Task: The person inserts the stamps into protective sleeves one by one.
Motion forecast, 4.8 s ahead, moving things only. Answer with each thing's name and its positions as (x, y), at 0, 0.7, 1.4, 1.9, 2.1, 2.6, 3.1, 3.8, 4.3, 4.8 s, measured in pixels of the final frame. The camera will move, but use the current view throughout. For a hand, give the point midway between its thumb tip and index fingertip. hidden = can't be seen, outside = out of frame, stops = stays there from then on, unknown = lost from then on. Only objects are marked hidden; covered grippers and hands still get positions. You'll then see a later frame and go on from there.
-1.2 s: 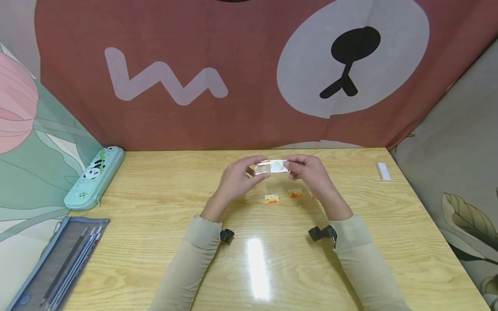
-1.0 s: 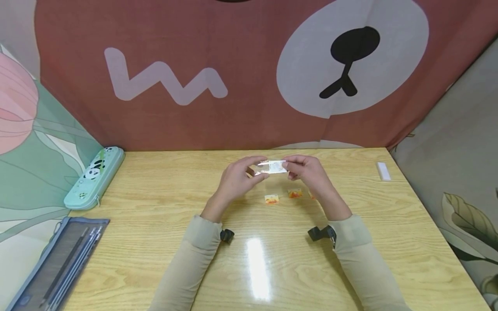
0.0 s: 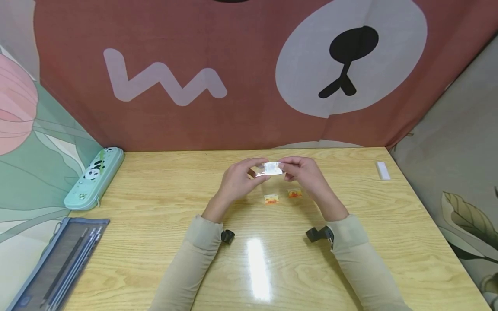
white stamp: (273, 168) (270, 169) (270, 168) (269, 169) (268, 169) (267, 171) (267, 171) (266, 172) (259, 167) (248, 163)
clear plastic stamp sleeve: (265, 168) (266, 169) (267, 169) (267, 169) (268, 170) (267, 171) (268, 171) (268, 172) (262, 167) (251, 163)
left hand: (271, 169) (272, 170) (272, 169) (273, 170) (273, 170) (275, 171) (274, 172) (275, 172) (268, 167) (257, 163)

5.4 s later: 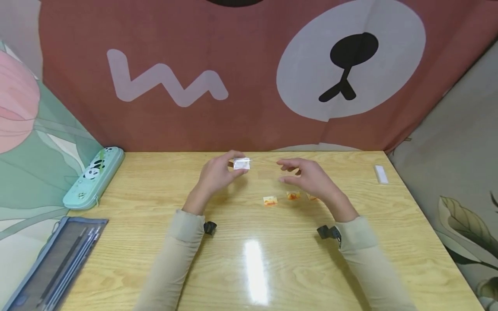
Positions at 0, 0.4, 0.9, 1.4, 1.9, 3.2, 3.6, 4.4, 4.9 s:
white stamp: (241, 163) (239, 163) (242, 165) (239, 170) (242, 174) hidden hidden hidden hidden
clear plastic stamp sleeve: (243, 163) (241, 163) (243, 165) (240, 170) (243, 174) hidden hidden hidden hidden
left hand: (248, 163) (244, 162) (247, 164) (246, 168) (244, 174) (268, 168) (268, 176) stops
right hand: (280, 171) (283, 176) (282, 182) (279, 186) (277, 192) (273, 199) stops

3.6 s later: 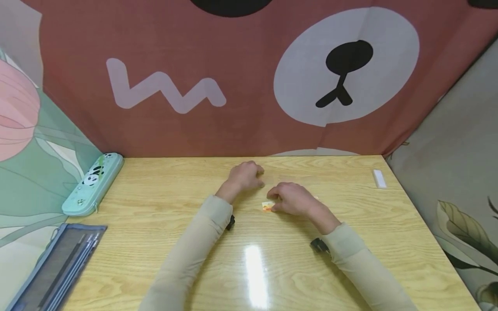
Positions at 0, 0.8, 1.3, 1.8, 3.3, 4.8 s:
yellow and orange stamp: (268, 206) (267, 205) (266, 205) (275, 182) (277, 163) (271, 165)
clear plastic stamp sleeve: hidden (266, 180) (265, 181) (259, 169) stops
left hand: (266, 180) (266, 181) (263, 181) (260, 171) (254, 167) (255, 164)
right hand: (272, 205) (271, 206) (270, 204) (278, 185) (282, 164) (277, 165)

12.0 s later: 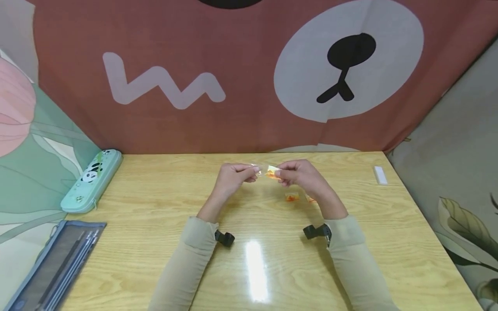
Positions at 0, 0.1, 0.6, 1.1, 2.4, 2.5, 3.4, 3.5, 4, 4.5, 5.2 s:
yellow and orange stamp: (274, 173) (274, 171) (278, 163) (278, 161) (274, 160) (274, 161) (271, 168) stops
right hand: (277, 172) (278, 171) (281, 162) (281, 160) (278, 159) (277, 160) (275, 166) (276, 162) stops

